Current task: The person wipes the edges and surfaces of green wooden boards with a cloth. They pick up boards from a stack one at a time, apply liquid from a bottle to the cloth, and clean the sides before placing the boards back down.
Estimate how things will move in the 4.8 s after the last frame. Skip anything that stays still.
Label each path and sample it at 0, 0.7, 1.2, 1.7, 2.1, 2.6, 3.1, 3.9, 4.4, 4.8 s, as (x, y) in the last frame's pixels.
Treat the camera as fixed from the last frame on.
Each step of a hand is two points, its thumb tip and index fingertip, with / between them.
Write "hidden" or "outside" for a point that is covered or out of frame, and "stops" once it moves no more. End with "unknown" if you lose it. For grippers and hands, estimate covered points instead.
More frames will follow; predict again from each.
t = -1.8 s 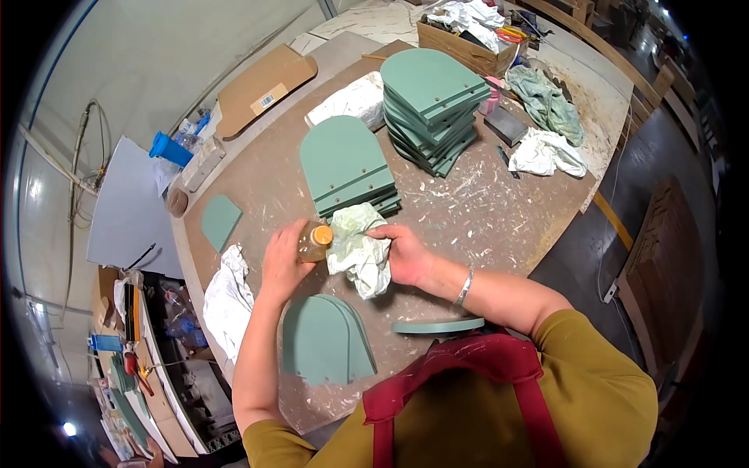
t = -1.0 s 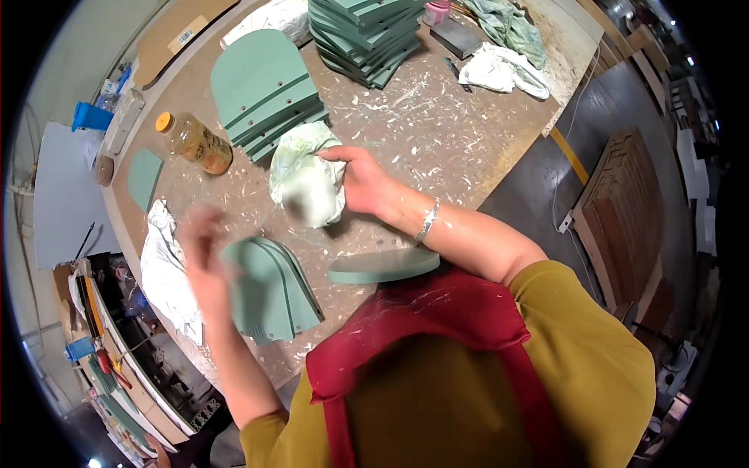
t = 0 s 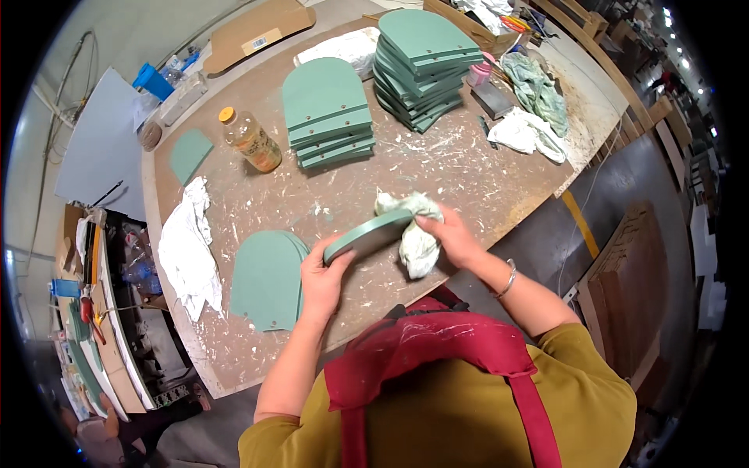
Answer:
green-stained white cloth: (415, 234) (333, 223) (425, 229) (368, 224) (386, 230) (413, 238) (384, 239) (396, 271) (344, 299) (408, 215)
green arched wooden board: (369, 236) (372, 278) (350, 229) (354, 258) (363, 252) (357, 258) (331, 269) (259, 284) (268, 288) (260, 287)
left hand: (353, 256)/(348, 239) (329, 233)/(328, 213) (310, 247)/(302, 233) (356, 262)/(351, 244) (362, 265)/(358, 243) (338, 282)/(332, 264) (316, 304)/(303, 284) (257, 228)/(259, 232) (245, 287)/(233, 271) (301, 119)/(280, 128)
right hand: (416, 220)/(406, 210) (360, 246)/(333, 231) (420, 210)/(409, 192) (385, 244)/(380, 217) (377, 232)/(385, 217) (405, 213)/(409, 205) (372, 218)/(377, 206) (371, 260)/(372, 257) (314, 296)/(314, 291) (395, 192)/(385, 189)

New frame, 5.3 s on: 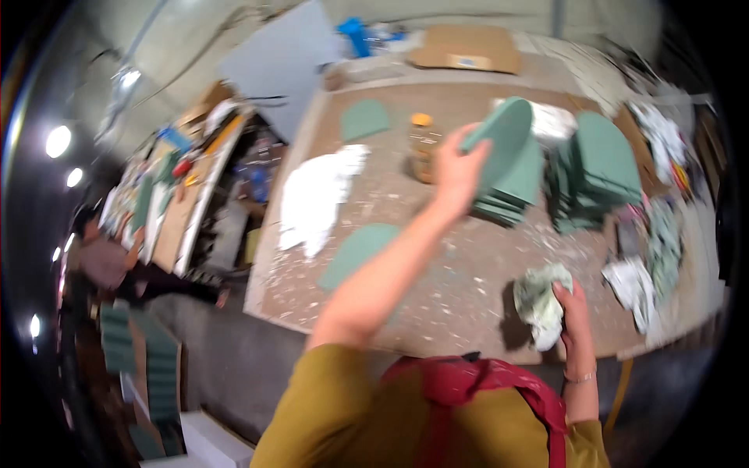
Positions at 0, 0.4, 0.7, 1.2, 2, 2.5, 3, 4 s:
green-stained white cloth: (541, 304) (546, 266) (517, 275) (496, 271) (539, 276) (544, 275) (512, 256) (481, 286)
green arched wooden board: (501, 143) (499, 274) (489, 283) (522, 267) (503, 272) (500, 274) (481, 281) (451, 298)
left hand: (487, 143)/(480, 129) (490, 283)/(491, 269) (483, 292)/(487, 276) (480, 288)/(485, 271) (477, 287)/(484, 269) (468, 295)/(476, 272) (479, 288)/(488, 272) (445, 317)/(450, 292)
right hand: (555, 287)/(551, 274) (547, 284)/(558, 255) (526, 265)/(527, 252) (492, 287)/(497, 270) (548, 255)/(543, 252) (555, 254)/(551, 245) (511, 276)/(514, 258) (481, 266)/(490, 256)

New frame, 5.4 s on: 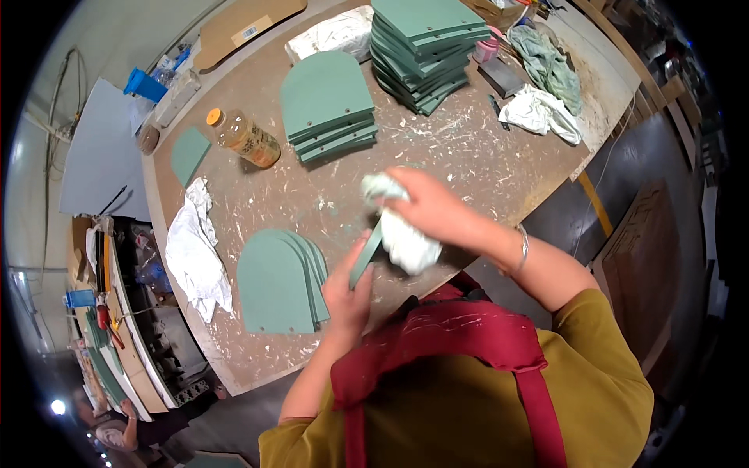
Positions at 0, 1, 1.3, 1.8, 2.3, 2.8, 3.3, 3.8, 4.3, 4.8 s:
green-stained white cloth: (400, 226) (419, 190) (397, 206) (361, 248) (372, 237) (426, 179) (390, 200) (386, 212) (392, 211) (422, 188)
green arched wooden board: (369, 249) (380, 219) (361, 236) (354, 274) (347, 256) (351, 241) (352, 250) (357, 261) (365, 263) (373, 254)
left hand: (368, 266)/(362, 241) (372, 240)/(364, 216) (359, 260)/(350, 239) (358, 277)/(352, 256) (354, 267)/(341, 245) (339, 275)/(330, 253) (341, 291)/(331, 270) (350, 296)/(338, 276) (359, 293)/(352, 272) (360, 298)/(351, 278)
right hand: (381, 201)/(386, 192) (404, 164)/(401, 155) (391, 190)/(389, 171) (362, 253)/(358, 233) (366, 217)/(364, 206) (409, 153)/(407, 147) (384, 184)/(378, 166) (377, 196)/(374, 184) (380, 193)/(380, 183) (419, 166)/(417, 155)

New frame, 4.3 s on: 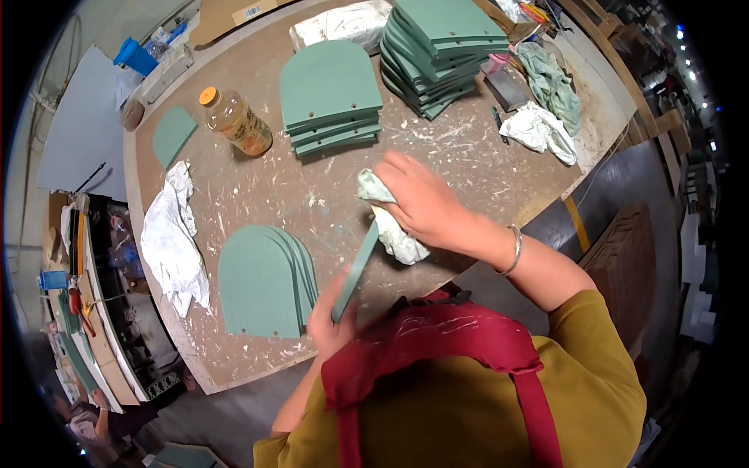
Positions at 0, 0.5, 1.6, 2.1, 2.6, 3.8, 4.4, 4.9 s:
green-stained white cloth: (392, 219) (424, 197) (409, 199) (413, 224) (443, 177) (404, 186) (455, 125) (369, 189)
green arched wooden board: (356, 269) (365, 259) (372, 249) (379, 261) (401, 211) hidden (406, 196) (414, 264)
left hand: (348, 299)/(342, 278) (348, 304)/(342, 284) (361, 299)/(351, 275) (368, 291)/(366, 265) (386, 250)/(378, 225) (414, 201)/(409, 177) (404, 220)/(401, 181) (404, 297)/(417, 257)
right hand: (381, 199)/(382, 188) (423, 175)/(421, 163) (400, 177)/(400, 163) (402, 202)/(403, 184) (433, 148)/(432, 139) (402, 155)/(412, 140) (457, 97)/(447, 92) (351, 166)/(344, 155)

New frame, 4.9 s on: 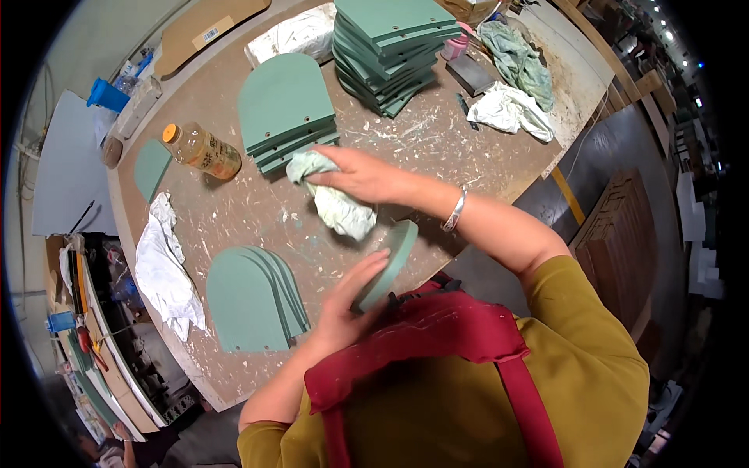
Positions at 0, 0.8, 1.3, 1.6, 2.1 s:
plastic bottle with orange cap: (204, 151) (203, 151) (299, 195) (305, 195) (286, 204)
green-stained white cloth: (332, 198) (344, 196) (356, 173) (363, 176) (350, 193)
left hand: (379, 300)/(386, 260) (213, 149)/(178, 143) (325, 201)/(312, 153) (333, 207)/(323, 157) (304, 223)/(309, 174)
right hand: (310, 179)/(304, 167) (338, 164)/(325, 165) (371, 147)/(355, 143) (371, 160)/(367, 146) (349, 174)/(348, 160)

